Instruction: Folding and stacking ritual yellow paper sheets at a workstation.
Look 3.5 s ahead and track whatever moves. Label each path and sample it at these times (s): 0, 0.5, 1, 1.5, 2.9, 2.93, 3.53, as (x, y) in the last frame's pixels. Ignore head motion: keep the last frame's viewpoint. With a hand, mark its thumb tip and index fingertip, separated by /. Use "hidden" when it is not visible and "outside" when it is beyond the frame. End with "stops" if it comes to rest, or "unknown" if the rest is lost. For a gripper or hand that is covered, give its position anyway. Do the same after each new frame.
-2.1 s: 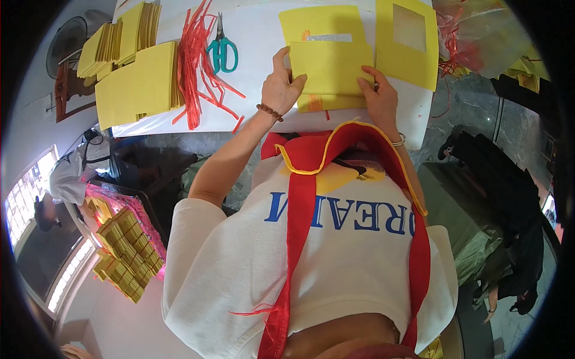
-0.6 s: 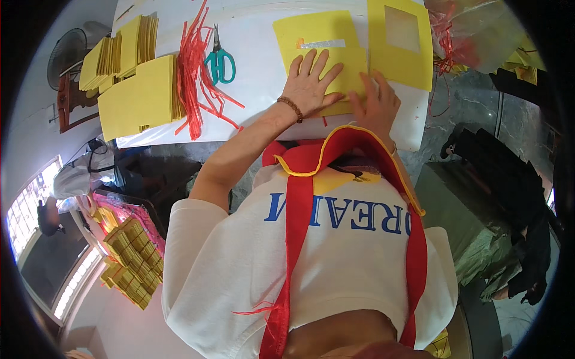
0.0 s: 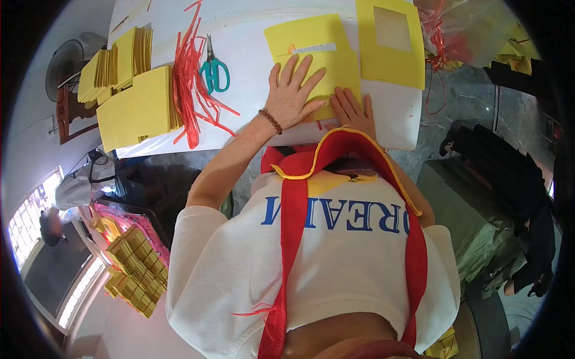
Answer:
yellow joss paper with silver foil: (323, 74) (323, 80) (323, 77) outside hidden hidden hidden
yellow joss paper with silver foil: (307, 38) (307, 38) (307, 38) (307, 38) (307, 38) (307, 38) (317, 70)
left hand: (321, 100)/(322, 72) (319, 108)/(319, 75) (319, 95)/(328, 76) (259, 13)/outside (290, 79)/(288, 63) (296, 88)/(296, 71) (302, 102)/(302, 98)
right hand: (328, 124)/(333, 97) (337, 123)/(343, 96) (341, 121)/(355, 93) (339, 121)/(353, 92) (342, 117)/(345, 97) stops

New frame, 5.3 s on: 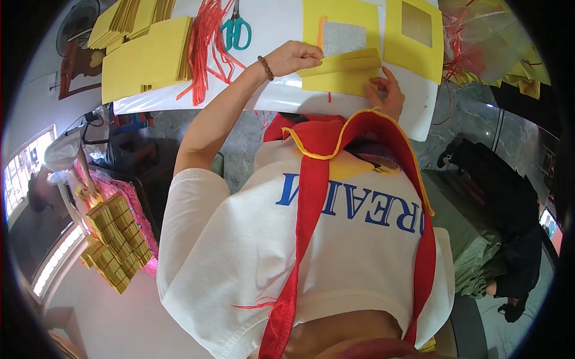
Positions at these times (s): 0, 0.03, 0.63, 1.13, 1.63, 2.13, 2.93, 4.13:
left hand: (318, 63)/(317, 64) (318, 63)/(317, 64) (318, 59)/(319, 62) (319, 65)/(318, 68) (323, 76)/(343, 60) (318, 93)/(341, 75) (312, 80)/(335, 68) (324, 79)/(342, 68)
right hand: (367, 87)/(382, 69) (367, 87)/(382, 69) (369, 87)/(379, 74) (370, 87)/(378, 74) (375, 77)/(379, 69) (376, 82)/(380, 71) (368, 79)/(369, 71) (375, 67)/(375, 64)

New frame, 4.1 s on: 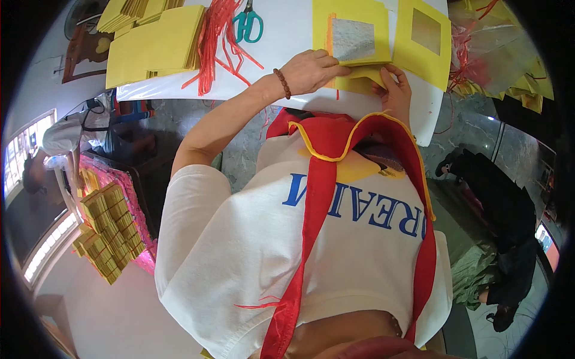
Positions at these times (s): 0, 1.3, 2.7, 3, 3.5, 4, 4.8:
yellow joss paper with silver foil: (351, 38) (354, 48) (379, 38) (380, 43) (356, 64) (365, 56) (356, 52)
left hand: (333, 77)/(351, 68) (314, 26)/outside (328, 49)/(339, 27) (336, 55)/(362, 43) (316, 77)/(336, 68) (330, 60)/(325, 60) (328, 58)/(316, 32)
right hand: (384, 70)/(384, 67) (384, 84)/(385, 72) (395, 67)/(395, 58) (387, 75)/(388, 65) (377, 99)/(379, 83) (381, 78)/(390, 65) (382, 72)/(386, 60)

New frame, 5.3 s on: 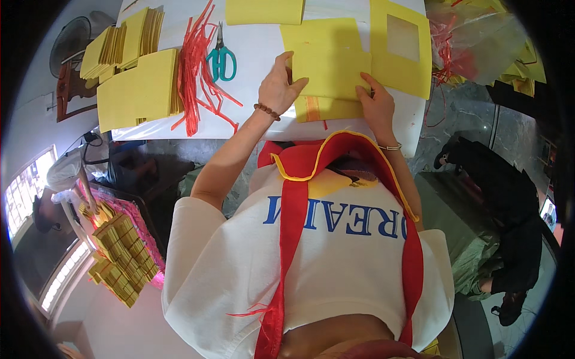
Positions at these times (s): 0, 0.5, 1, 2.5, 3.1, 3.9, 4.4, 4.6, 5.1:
yellow joss paper with silver foil: (331, 72) (336, 76) (337, 69) (255, 2) (263, 4) (266, 3) outside stops
left hand: (303, 81)/(289, 55) (346, 93)/(348, 66) (338, 91)/(344, 66) (259, 17)/outside (268, 23)/(286, 4) (252, 2)/(240, 1) outside outside outside
right hand: (359, 88)/(364, 74) (359, 91)/(363, 78) (332, 119)/(341, 95) (368, 109)/(371, 92) (296, 28)/(298, 18) (295, 32)/(299, 22) (299, 5)/outside (312, 0)/outside (311, 6)/(312, 1)

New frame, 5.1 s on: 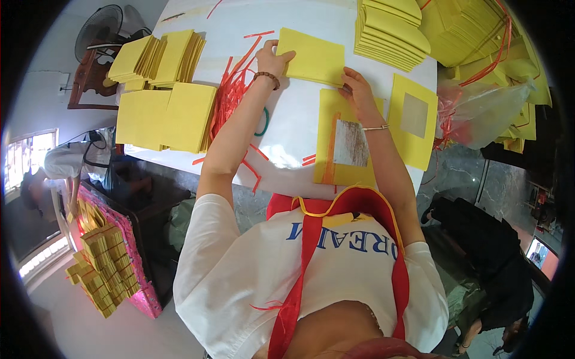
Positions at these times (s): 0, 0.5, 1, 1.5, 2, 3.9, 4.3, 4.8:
yellow joss paper with silver foil: (311, 57) (330, 53) (333, 62) (329, 62) (322, 60) (316, 64) stops
yellow joss paper sheets with silver foil: (348, 139) (348, 139) (348, 139) (348, 139) (348, 139) (349, 141) (351, 139) (370, 149)
left hand: (293, 54)/(279, 44) (303, 51)/(298, 33) (307, 64)/(307, 46) (310, 51)/(308, 44) (305, 46)/(296, 43) (327, 126)/(314, 103) (339, 132)/(333, 113) (352, 151)/(357, 125)
right hand: (341, 74)/(342, 68) (348, 74)/(365, 55) (346, 78)/(349, 65) (346, 67)/(348, 60) (341, 69)/(350, 62) (377, 160)/(381, 150) (370, 159)/(378, 144) (389, 148)/(393, 135)

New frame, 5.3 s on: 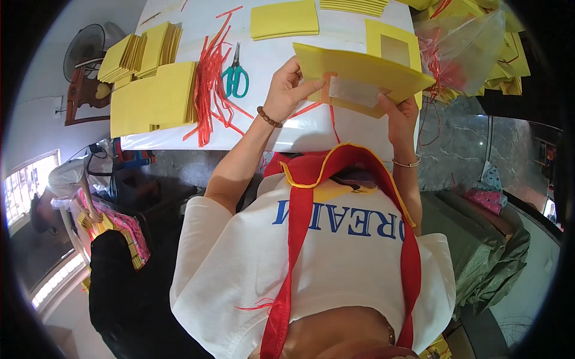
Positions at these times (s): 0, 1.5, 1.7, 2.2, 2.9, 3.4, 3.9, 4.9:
yellow joss paper sheets with silver foil: (358, 81) (387, 82) (369, 80) (349, 78) (328, 74) (336, 72) (323, 85) (333, 79)
loose red ribbon strips: (316, 107) (206, 80) hidden hidden hidden hidden hidden hidden
left hand: (320, 83)/(320, 64) (202, 72)/(203, 72) (214, 85)/(211, 83) (321, 81)/(315, 42) (298, 79)/(298, 60) (306, 74)/(306, 54) (297, 77)/(294, 62) (312, 93)/(324, 79)
right hand: (380, 95)/(388, 80) (414, 90)/(415, 84) (393, 90)/(394, 81) (363, 100)/(360, 91) (350, 104)/(349, 98) (356, 107)/(357, 98) (347, 105)/(346, 92) (354, 99)/(347, 89)

